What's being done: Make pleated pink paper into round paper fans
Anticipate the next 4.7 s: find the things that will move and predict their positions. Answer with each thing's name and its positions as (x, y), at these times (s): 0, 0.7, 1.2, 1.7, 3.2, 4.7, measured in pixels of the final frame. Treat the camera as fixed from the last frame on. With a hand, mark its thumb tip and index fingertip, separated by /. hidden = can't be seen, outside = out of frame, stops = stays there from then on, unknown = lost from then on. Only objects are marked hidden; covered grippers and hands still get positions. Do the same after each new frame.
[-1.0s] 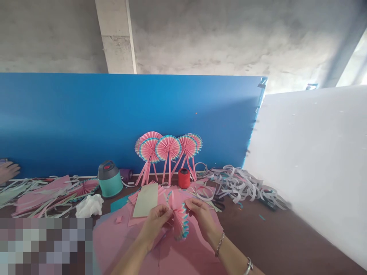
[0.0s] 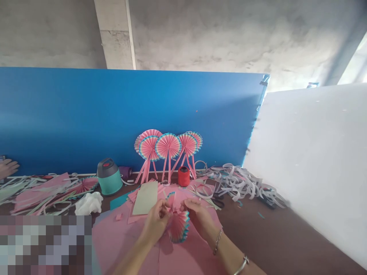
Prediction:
pleated pink paper fan with blue edge: (177, 217) (178, 225) (176, 226) (175, 225) (173, 220) (186, 214)
black-handled scissors: (216, 201) (214, 201) (214, 201) (226, 195) (179, 214) (208, 198)
left hand: (171, 214)/(171, 210) (179, 217)/(178, 221) (176, 215)/(175, 217) (173, 213)/(175, 214) (169, 209)/(170, 212) (149, 198)/(149, 191)
right hand: (185, 203)/(184, 207) (204, 195)/(200, 199) (222, 204)/(213, 197) (242, 213)/(231, 207) (188, 219)/(183, 217) (214, 205)/(212, 201)

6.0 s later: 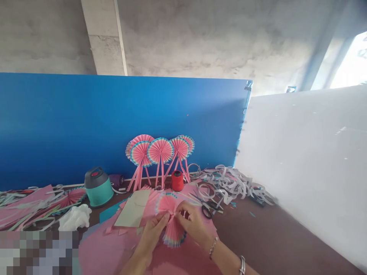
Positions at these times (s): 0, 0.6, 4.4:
pleated pink paper fan with blue edge: (172, 218) (159, 213) (159, 218)
black-handled scissors: (205, 208) (201, 203) (186, 200)
left hand: (171, 214)/(172, 220) (159, 208)/(160, 211) (160, 213)/(160, 218)
right hand: (176, 214)/(176, 218) (211, 210)/(206, 204) (186, 206)/(184, 199)

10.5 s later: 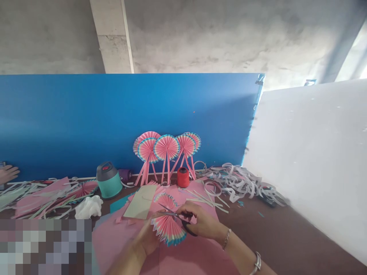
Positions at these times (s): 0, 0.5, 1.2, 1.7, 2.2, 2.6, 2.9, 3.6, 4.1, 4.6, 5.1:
pleated pink paper fan with blue edge: hidden (169, 218) (168, 212) (166, 213) (171, 217) (172, 215) (172, 216) (170, 211) (168, 209) (171, 213) (179, 227)
black-handled scissors: (178, 217) (178, 216) (191, 195) (192, 201) hidden hidden hidden hidden hidden hidden (195, 202)
right hand: (187, 226)/(176, 219) (186, 225)/(176, 221) (192, 205)/(191, 197) (200, 208)/(199, 203) (181, 215)/(179, 217) (190, 212)/(182, 207) (188, 213)/(182, 205) (186, 209)/(182, 210) (185, 211)/(180, 209) (184, 207)/(183, 201) (182, 226)/(176, 219)

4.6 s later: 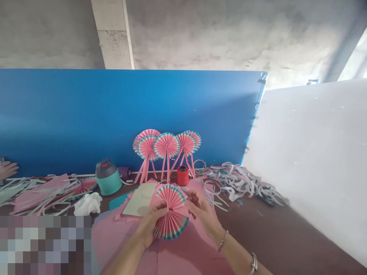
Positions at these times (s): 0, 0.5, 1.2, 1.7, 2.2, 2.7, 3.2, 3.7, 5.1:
pleated pink paper fan with blue edge: (170, 211) (178, 225) (178, 222) (179, 222) (170, 210) (172, 212) (168, 206) (166, 206) (170, 202)
left hand: (170, 209)/(168, 206) (178, 223)/(175, 216) (178, 217)/(176, 216) (178, 216)/(175, 222) (171, 206)/(170, 211) (173, 208)/(170, 215) (169, 202)/(169, 206) (167, 201)/(168, 203) (170, 202)/(173, 200)
right hand: (183, 205)/(182, 199) (181, 224)/(176, 217) (180, 217)/(174, 207) (178, 218)/(174, 208) (188, 205)/(187, 202) (188, 204)/(184, 208) (185, 208)/(182, 212) (186, 214)/(179, 209) (182, 208)/(181, 196)

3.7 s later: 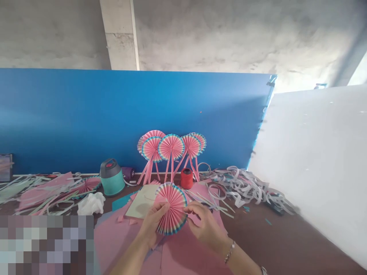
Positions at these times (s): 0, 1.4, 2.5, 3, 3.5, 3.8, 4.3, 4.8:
pleated pink paper fan with blue edge: (170, 208) (175, 204) (174, 219) (173, 221) (172, 211) (171, 210) (175, 214) (177, 217)
left hand: (172, 203)/(172, 205) (175, 205)/(178, 203) (177, 214)/(180, 214) (176, 217)/(180, 216) (174, 208)/(177, 210) (174, 205)/(176, 207) (179, 211)/(181, 212) unknown
right hand: (191, 218)/(184, 212) (187, 212)/(186, 198) (192, 212)/(183, 204) (191, 214)/(185, 209) (191, 211)/(190, 217) (190, 210)/(190, 216) (186, 216)/(186, 218) (183, 216)/(186, 221)

